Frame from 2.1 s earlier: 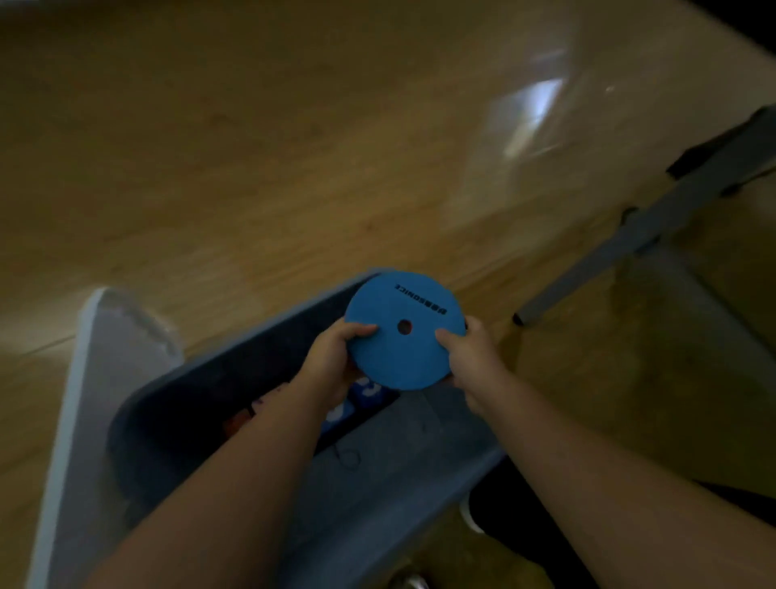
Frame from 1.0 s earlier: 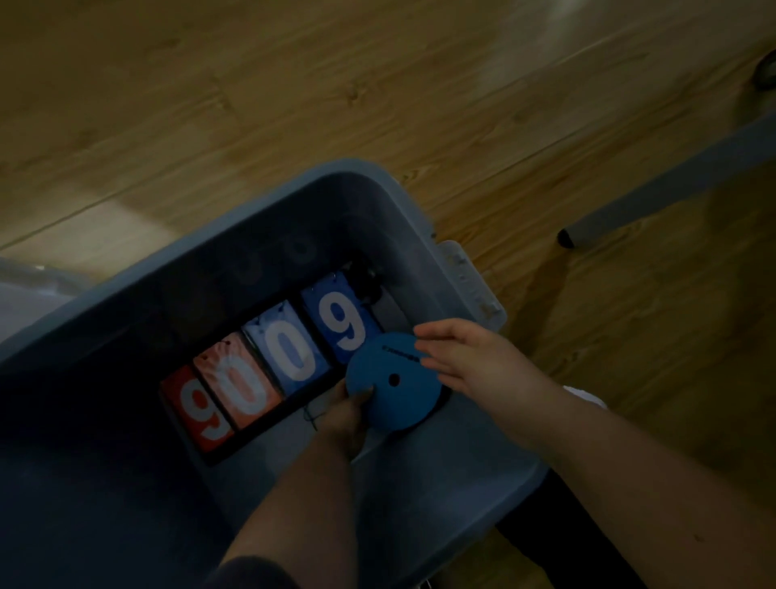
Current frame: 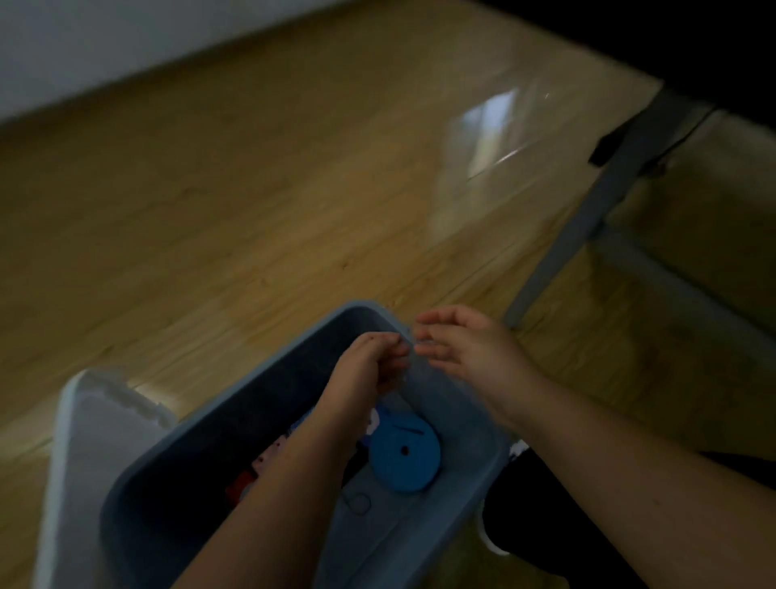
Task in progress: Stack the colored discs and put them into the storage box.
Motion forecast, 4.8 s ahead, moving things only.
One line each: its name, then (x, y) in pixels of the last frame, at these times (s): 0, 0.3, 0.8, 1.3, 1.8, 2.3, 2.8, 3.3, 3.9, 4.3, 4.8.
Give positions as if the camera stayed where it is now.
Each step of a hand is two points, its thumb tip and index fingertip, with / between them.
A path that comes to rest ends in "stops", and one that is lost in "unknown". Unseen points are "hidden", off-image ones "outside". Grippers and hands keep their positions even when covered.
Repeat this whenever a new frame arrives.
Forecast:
left hand: (395, 336)/(405, 340) (597, 194)/(620, 203) unknown
right hand: (428, 327)/(415, 320) outside unknown

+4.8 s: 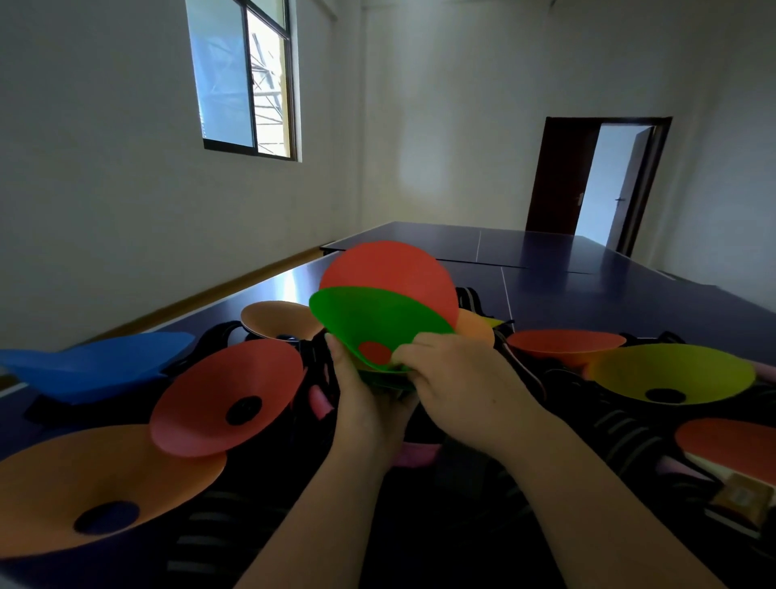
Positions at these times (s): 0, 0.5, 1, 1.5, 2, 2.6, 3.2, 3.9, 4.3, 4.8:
blue disc cone: (370, 341) (357, 337) (344, 332) (343, 329) hidden hidden hidden hidden hidden hidden
bunch of green, orange and red disc cones: (383, 318) (400, 319) (427, 347) (430, 347) (430, 371) (418, 348) (335, 324) (338, 360) (368, 358) (349, 350)
red disc cone: (366, 317) (366, 317) (366, 317) (366, 317) (366, 317) (387, 323) (405, 327) (341, 330) (368, 331) (370, 335)
yellow disc cone: (487, 322) (487, 322) (487, 322) (487, 322) (487, 322) (487, 322) (487, 322) (487, 322) (438, 316) (443, 305)
left hand: (337, 336)/(388, 323) (368, 324)/(400, 325) (361, 358)/(384, 335) (355, 343)/(386, 326) (363, 337)/(403, 329) (377, 337)/(404, 332) (349, 334)/(296, 315) (338, 321)/(318, 333) (355, 333)/(337, 331) (364, 330)/(340, 331)
right hand: (411, 363)/(387, 359) (381, 381)/(384, 371) (494, 328)/(541, 307) (487, 328)/(509, 278) (491, 330)/(487, 335) (479, 334)/(480, 337) (392, 358)/(378, 346) (418, 337)/(388, 347) (444, 310)/(449, 289) (451, 307)/(447, 303)

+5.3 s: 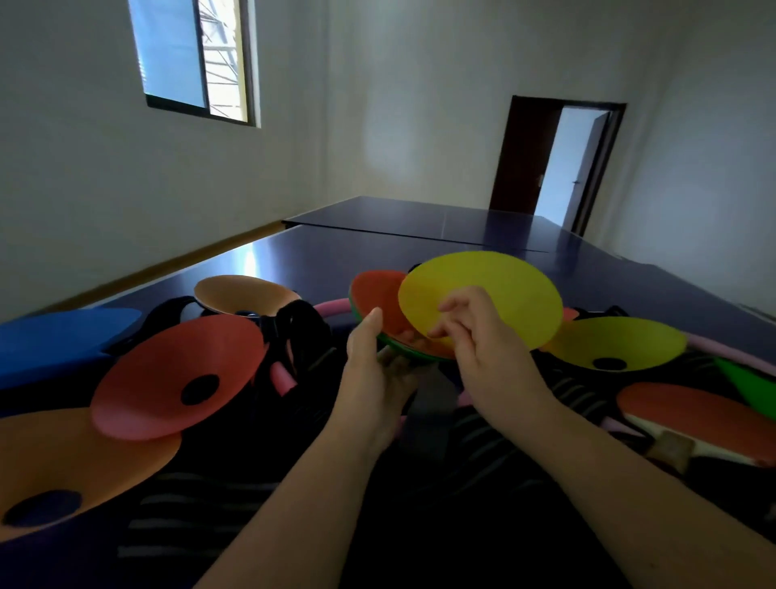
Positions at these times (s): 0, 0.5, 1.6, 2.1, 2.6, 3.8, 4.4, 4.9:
red disc cone: (382, 306) (460, 339) hidden hidden hidden hidden hidden hidden
yellow disc cone: (480, 300) (555, 321) (507, 347) (502, 347) (501, 347) hidden hidden hidden
yellow disc cone: (614, 344) (614, 344) (594, 338) (588, 319) (530, 271) (506, 326) (662, 343) (657, 363)
red-orange disc cone: (567, 316) (567, 316) (567, 316) (567, 316) (567, 316) (517, 367) hidden hidden
green disc cone: (749, 386) (749, 386) (749, 386) (749, 386) (749, 386) (749, 386) (762, 386) outside
left hand: (388, 308)/(405, 318) (425, 353)/(469, 338) (500, 338)/(465, 341) (484, 334)/(463, 342) (482, 332)/(462, 345) (509, 327)/(488, 340) (750, 344)/(687, 342) (745, 383)/(711, 359)
right hand: (448, 320)/(438, 316) (494, 346)/(479, 328) (629, 371)/(592, 333) (656, 309)/(635, 296) (571, 278)/(552, 276) (574, 388)/(537, 359) outside outside

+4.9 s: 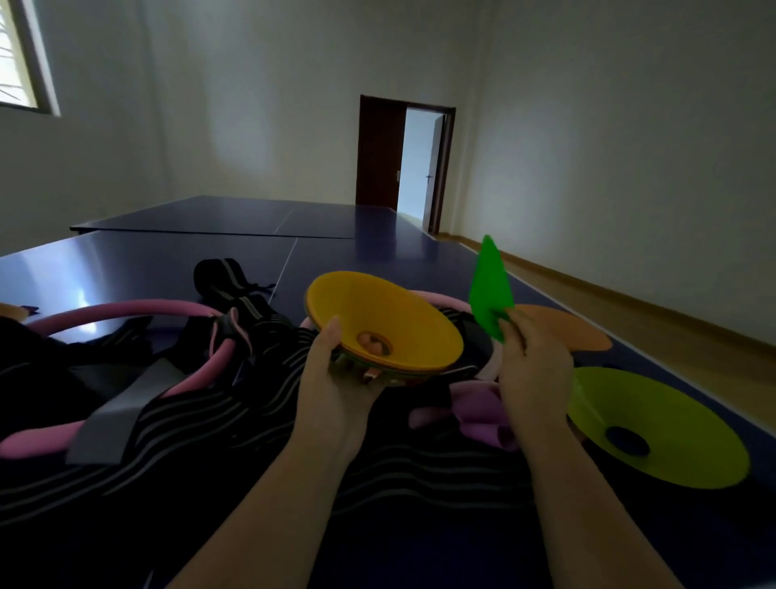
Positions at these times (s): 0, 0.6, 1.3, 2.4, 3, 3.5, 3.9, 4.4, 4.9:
green disc cone: (490, 287) (402, 331) (506, 365) hidden hidden hidden hidden hidden hidden
yellow-green disc cone: (655, 426) (655, 426) (641, 389) (488, 336) (494, 343) hidden hidden hidden hidden
orange disc cone: (563, 328) (563, 328) (563, 328) (556, 326) (501, 295) (348, 338) outside hidden hidden
left hand: (342, 324)/(355, 310) (382, 332)/(385, 326) (485, 361)/(470, 353) (474, 335)/(444, 325) (483, 333)/(453, 328) (299, 340)/(316, 322) outside unknown
right hand: (509, 325)/(502, 314) (458, 376)/(420, 371) (653, 428)/(631, 399) (553, 342)/(560, 318) (543, 334)/(523, 325) (371, 418)/(313, 394) outside outside outside

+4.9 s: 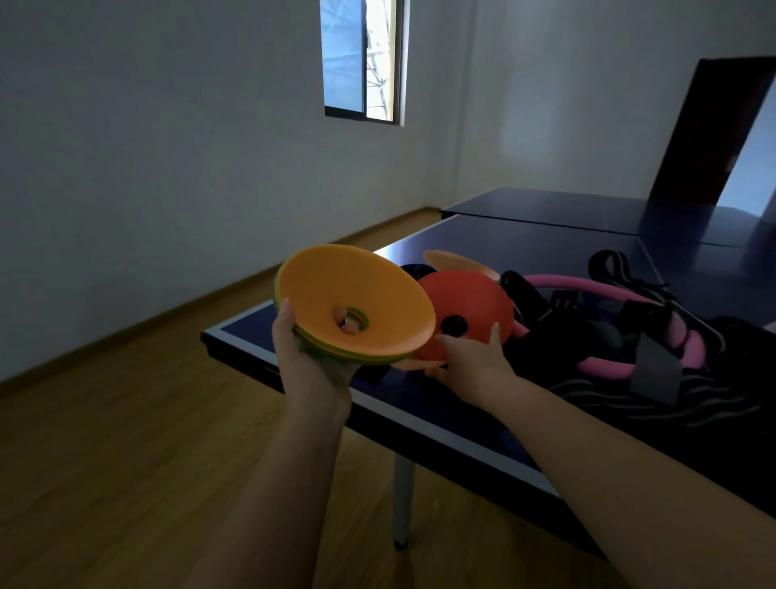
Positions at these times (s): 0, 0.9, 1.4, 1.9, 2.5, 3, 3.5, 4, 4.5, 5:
orange disc cone: (355, 302) (424, 327) hidden hidden hidden hidden hidden hidden hidden hidden
red disc cone: (466, 311) (454, 277) (450, 315) (436, 307) (432, 295) (452, 315) (454, 316) (476, 315) (464, 352) (455, 354)
orange disc cone: (418, 363) (462, 294) (471, 339) hidden hidden hidden hidden hidden hidden hidden
pair of blue disc cones: (337, 285) (337, 285) (337, 285) (337, 285) (337, 285) (346, 281) (355, 279) (377, 265) (472, 289) (479, 288)
left hand: (297, 298)/(319, 291) (386, 305)/(396, 307) (411, 306)/(443, 303) (391, 308)/(415, 292) (372, 272)/(405, 280) (367, 274)/(331, 296) (355, 302)/(327, 301) (365, 296)/(355, 286) (448, 294)/(427, 293) (446, 295)/(415, 258)
right hand: (428, 362)/(433, 346) (504, 316)/(500, 320) (507, 362)/(481, 370) (514, 314)/(493, 337) (470, 314)/(477, 307) (485, 309)/(493, 296) (490, 310)/(499, 296) (510, 309)/(525, 297) (542, 289)/(531, 288) (579, 269)/(510, 286)

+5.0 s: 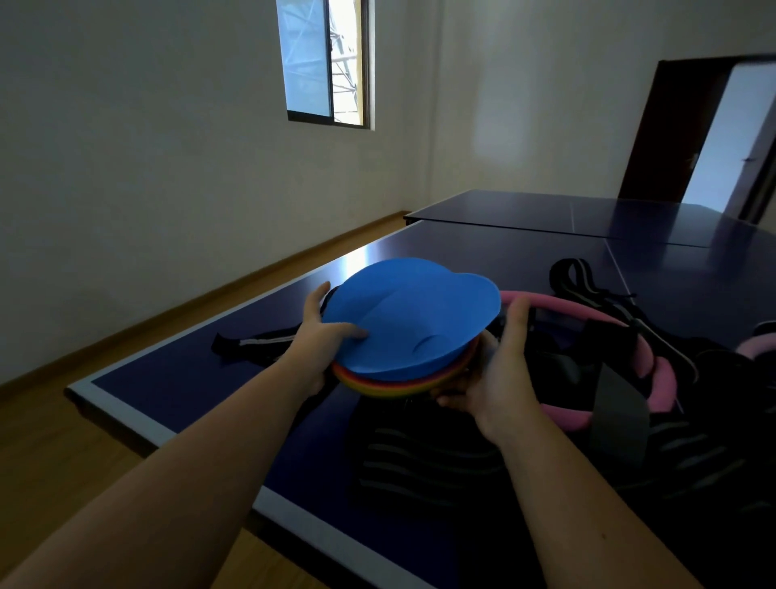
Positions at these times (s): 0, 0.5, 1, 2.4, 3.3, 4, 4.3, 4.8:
pair of blue disc cones: (410, 317) (410, 339) (477, 295) (493, 342) hidden hidden hidden hidden
pale orange disc cone: (394, 278) (394, 278) (385, 277) (451, 299) (521, 300) (541, 414) (246, 492) outside
left hand: (366, 330)/(332, 283) (349, 304)/(352, 315) (393, 297)/(403, 292) (382, 289)/(398, 276) (448, 287)/(464, 282) (462, 459)/(449, 426) outside/(52, 561) outside
right hand: (513, 300)/(438, 319) (444, 342)/(454, 332) (496, 315)/(513, 308) (516, 311)/(509, 311) (587, 344)/(606, 307) (716, 569)/(722, 475) outside/(336, 561) outside

